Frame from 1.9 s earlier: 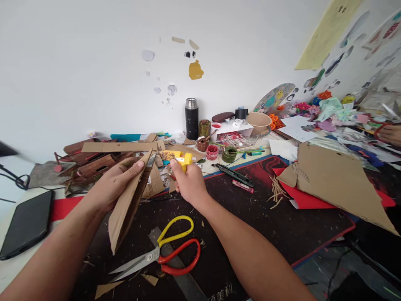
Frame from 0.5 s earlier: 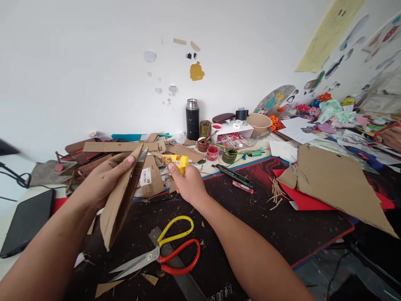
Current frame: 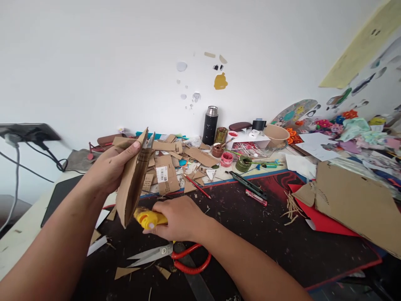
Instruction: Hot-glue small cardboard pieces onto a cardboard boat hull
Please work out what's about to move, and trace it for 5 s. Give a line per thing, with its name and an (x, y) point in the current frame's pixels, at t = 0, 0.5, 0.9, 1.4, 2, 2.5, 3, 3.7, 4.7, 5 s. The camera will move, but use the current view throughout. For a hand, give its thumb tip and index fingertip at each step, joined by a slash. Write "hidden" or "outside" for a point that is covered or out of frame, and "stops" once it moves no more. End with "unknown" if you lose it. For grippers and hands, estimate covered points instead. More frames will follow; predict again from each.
cardboard boat hull: (133, 180) (145, 183) (159, 199) (173, 207) (177, 210) (177, 209) (176, 211) (175, 213) stops
yellow hot glue gun: (150, 219) (145, 237) (145, 233) stops
left hand: (145, 141)/(152, 141) (152, 145)/(156, 147) (174, 161)/(169, 163) (184, 171)/(178, 175) (186, 170)/(178, 172) (183, 170)/(176, 174) (184, 171)/(178, 175) stops
right hand: (142, 233)/(157, 219) (149, 232)/(154, 221) (174, 171)/(177, 179) (180, 171)/(181, 174) (180, 172)/(181, 172) (180, 173)/(179, 172) (181, 174)/(179, 174) (182, 176)/(179, 178) (180, 175)/(180, 171) (181, 175)/(180, 170)

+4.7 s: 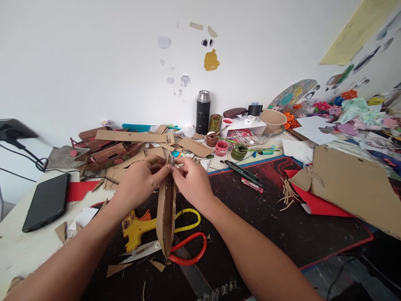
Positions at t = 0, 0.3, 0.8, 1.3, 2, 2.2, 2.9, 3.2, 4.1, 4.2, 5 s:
cardboard boat hull: (167, 209) (167, 208) (167, 209) (169, 210) (172, 212) (172, 211) (173, 209) stops

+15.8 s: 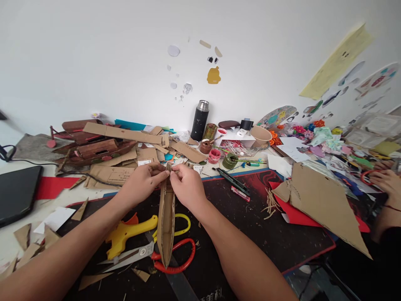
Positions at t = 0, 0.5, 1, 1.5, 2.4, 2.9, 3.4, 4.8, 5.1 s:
cardboard boat hull: (166, 217) (166, 216) (165, 212) (164, 206) (164, 211) (163, 211) (161, 211) (150, 199) (142, 191)
left hand: (173, 171)/(168, 177) (174, 171)/(167, 176) (172, 167)/(166, 174) (173, 164)/(165, 170) (163, 161)/(163, 162) (160, 156)/(166, 162) (158, 158)/(161, 160) (144, 150)/(134, 153) (138, 140)/(128, 143)
right hand: (171, 173)/(167, 172) (171, 171)/(167, 170) (170, 169)/(166, 167) (167, 173)/(164, 163) (165, 172)/(159, 164) (161, 173)/(158, 164) (160, 175)/(157, 164) (163, 166)/(158, 172) (161, 167)/(158, 175)

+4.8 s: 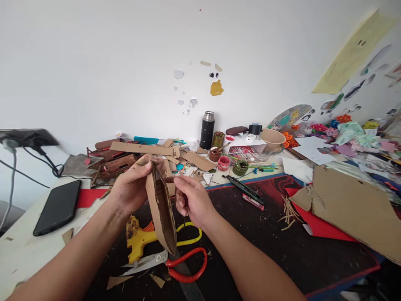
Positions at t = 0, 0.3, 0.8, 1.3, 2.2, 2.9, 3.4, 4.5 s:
cardboard boat hull: (161, 207) (154, 200) (119, 229) (127, 268) (120, 185) (146, 195) (149, 201) (149, 210)
left hand: (155, 165)/(148, 167) (150, 156)/(142, 159) (84, 172)/(101, 173) outside/(65, 292) (137, 152)/(130, 156) (135, 150)/(128, 153) (140, 149)/(133, 156) (139, 151)/(135, 158)
right hand: (172, 177)/(169, 182) (171, 178)/(169, 185) (168, 179)/(165, 185) (156, 192)/(154, 199) (157, 190)/(160, 190) (151, 201)/(152, 199) (147, 205)/(157, 215) (146, 211)/(163, 219)

